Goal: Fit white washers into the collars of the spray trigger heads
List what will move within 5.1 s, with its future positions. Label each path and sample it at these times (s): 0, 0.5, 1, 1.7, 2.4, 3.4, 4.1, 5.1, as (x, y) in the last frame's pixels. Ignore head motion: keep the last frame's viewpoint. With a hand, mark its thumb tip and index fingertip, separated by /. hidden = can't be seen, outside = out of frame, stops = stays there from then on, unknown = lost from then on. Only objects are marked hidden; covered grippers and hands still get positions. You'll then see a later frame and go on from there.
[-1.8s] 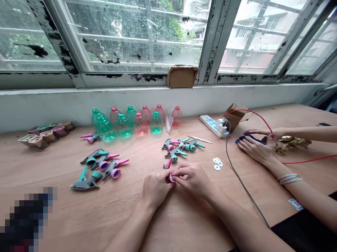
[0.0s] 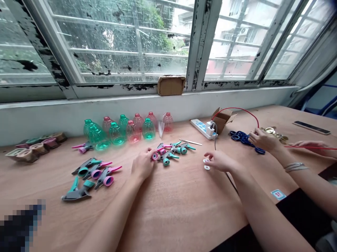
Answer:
pink and grey spray trigger head: (105, 177) (105, 177) (104, 173) (121, 175) (156, 182) (160, 181) (158, 181) (150, 172)
white washer: (206, 161) (205, 163) (198, 163) (183, 168) (161, 176) (160, 183) (160, 182) (152, 172)
left hand: (155, 158)/(159, 152) (123, 169)/(124, 160) (115, 178)/(117, 168) (118, 180)/(131, 173) (159, 188)/(163, 180) (163, 187)/(166, 181) (163, 186)/(166, 182) (152, 178)/(155, 168)
right hand: (207, 162)/(205, 157) (207, 165)/(206, 163) (201, 165)/(199, 161) (177, 161)/(179, 160) (162, 177)/(163, 174) (161, 181)/(164, 181) (164, 183)/(160, 183) (169, 175)/(168, 171)

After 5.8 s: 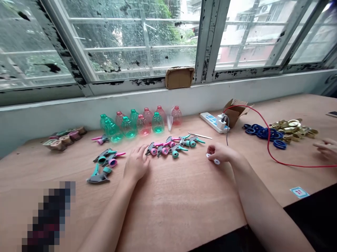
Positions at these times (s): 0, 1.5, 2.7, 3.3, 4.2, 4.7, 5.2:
pink and grey spray trigger head: (111, 160) (166, 166) (170, 166) (170, 167) (170, 166) (169, 165) (142, 151)
white washer: (209, 155) (175, 151) (171, 167) (171, 170) (171, 168) (170, 167) (142, 153)
left hand: (147, 156)/(150, 145) (167, 170)/(169, 162) (170, 172)/(174, 163) (172, 172)/(174, 165) (171, 171)/(173, 165) (171, 170)/(172, 164) (145, 155)/(143, 147)
right hand: (210, 160)/(210, 156) (178, 152)/(175, 154) (172, 165)/(171, 164) (171, 170)/(170, 170) (172, 169)/(170, 169) (172, 168)/(170, 169) (202, 157)/(202, 150)

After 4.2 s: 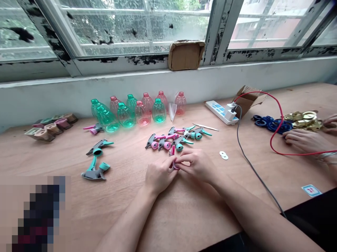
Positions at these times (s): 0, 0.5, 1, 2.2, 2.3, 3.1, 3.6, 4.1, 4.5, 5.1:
pink and grey spray trigger head: (174, 162) (173, 162) (141, 146) (142, 150) stops
teal and grey spray trigger head: (95, 172) (95, 172) (95, 172) hidden hidden (109, 147) (160, 163) (176, 173) (172, 167) (175, 168)
white washer: (175, 165) (174, 164) (141, 149) hidden hidden hidden hidden hidden hidden hidden
white washer: (222, 153) (222, 153) hidden (206, 146) (202, 146) (196, 147) (192, 151) (188, 154) (185, 162) hidden
left hand: (174, 167)/(177, 161) (175, 166)/(176, 159) (145, 150)/(142, 141) (112, 156)/(108, 148) (109, 156)/(103, 146) (109, 148)/(106, 141) (158, 163)/(161, 156) (180, 175)/(179, 165) (179, 171)/(177, 162) (177, 169)/(181, 160)
right hand: (176, 165)/(173, 166) (176, 165)/(174, 166) (209, 152)/(208, 144) (206, 150)/(203, 147) (201, 149)/(200, 148) (194, 150)/(194, 143) (190, 153)/(192, 151) (186, 157)/(187, 154) (183, 165)/(183, 160) (175, 171)/(173, 173)

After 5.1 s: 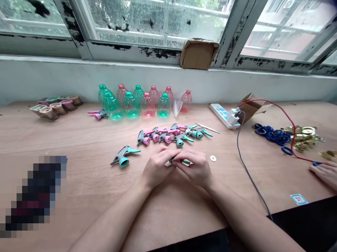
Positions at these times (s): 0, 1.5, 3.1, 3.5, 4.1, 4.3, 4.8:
teal and grey spray trigger head: (174, 160) (175, 156) (179, 142) stops
teal and grey spray trigger head: (123, 157) (123, 157) (129, 153) (134, 157) (144, 165) (148, 163) (169, 155)
white washer: (213, 158) (213, 158) (213, 158) (196, 155) (173, 165) (175, 165) (178, 156)
left hand: (176, 161)/(182, 153) (174, 158)/(178, 151) (133, 145)/(129, 148) unknown
right hand: (175, 162)/(173, 164) (177, 158)/(174, 158) (207, 148)/(210, 146) (196, 157)/(196, 154) (173, 169)/(173, 164) (174, 167)/(174, 165) (177, 160)/(175, 156)

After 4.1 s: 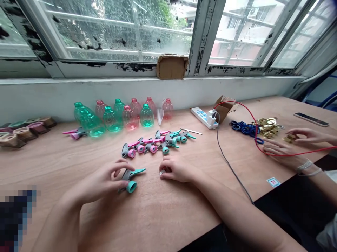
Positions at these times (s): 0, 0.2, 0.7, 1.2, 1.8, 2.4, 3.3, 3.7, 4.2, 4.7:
teal and grey spray trigger head: (129, 180) (134, 176) (154, 164) (157, 167) (157, 166) (156, 166) (156, 166) (115, 150) (112, 155) (113, 156)
white washer: (161, 173) (163, 173) (162, 164) (159, 169) (158, 169) hidden hidden (116, 150) hidden hidden
left hand: (130, 179)/(135, 170) (133, 184)/(139, 180) (157, 168)/(158, 166) (157, 174)/(160, 170) (158, 172)/(160, 167) (158, 172)/(160, 169) (157, 174)/(160, 169) (119, 155)/(119, 147) (134, 160)/(139, 158) (153, 171)/(157, 167)
right hand: (161, 177)/(161, 173) (162, 176)/(162, 173) (163, 168)/(161, 164) (158, 173)/(160, 168) (160, 168)/(160, 167) (161, 169)/(157, 169) (161, 170)/(160, 171) (166, 162)/(169, 165) (166, 163)/(169, 166) (161, 163)/(166, 164)

